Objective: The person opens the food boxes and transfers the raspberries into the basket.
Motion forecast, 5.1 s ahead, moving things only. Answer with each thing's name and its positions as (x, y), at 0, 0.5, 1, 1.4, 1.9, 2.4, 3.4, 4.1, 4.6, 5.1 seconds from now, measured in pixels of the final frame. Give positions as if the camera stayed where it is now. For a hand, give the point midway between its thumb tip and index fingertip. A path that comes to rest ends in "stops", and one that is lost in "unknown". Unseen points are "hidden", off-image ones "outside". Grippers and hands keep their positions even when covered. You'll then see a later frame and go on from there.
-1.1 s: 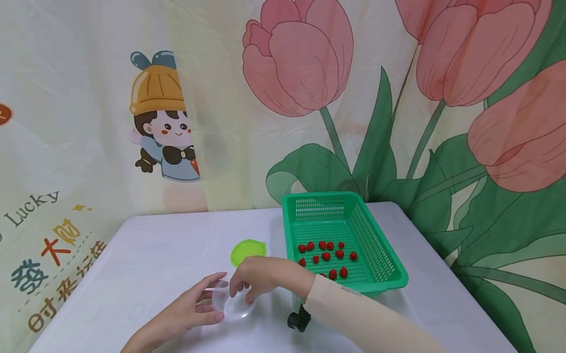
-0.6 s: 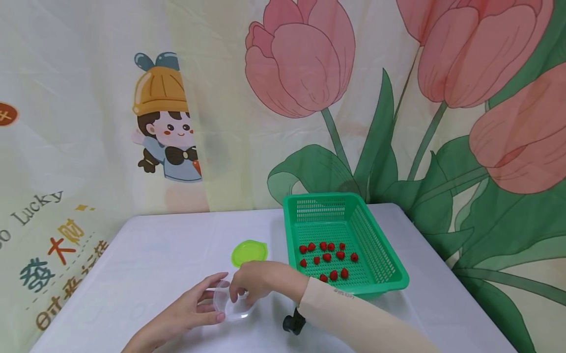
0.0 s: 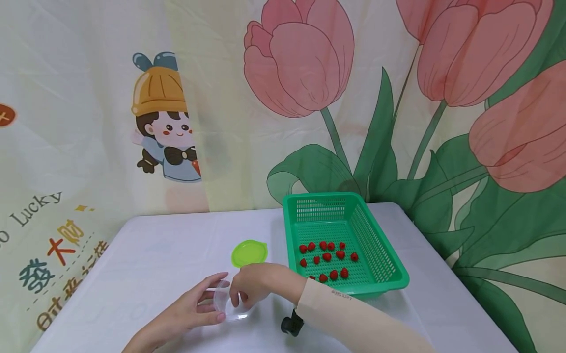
red raspberry: hidden hidden hidden (250, 307) (248, 306) (247, 288) (338, 250) (356, 260) (356, 268) (354, 270)
right hand: (229, 304) (230, 306) (232, 305) (233, 303) (230, 303) (233, 287) (322, 249) (338, 260) (338, 266) (337, 270)

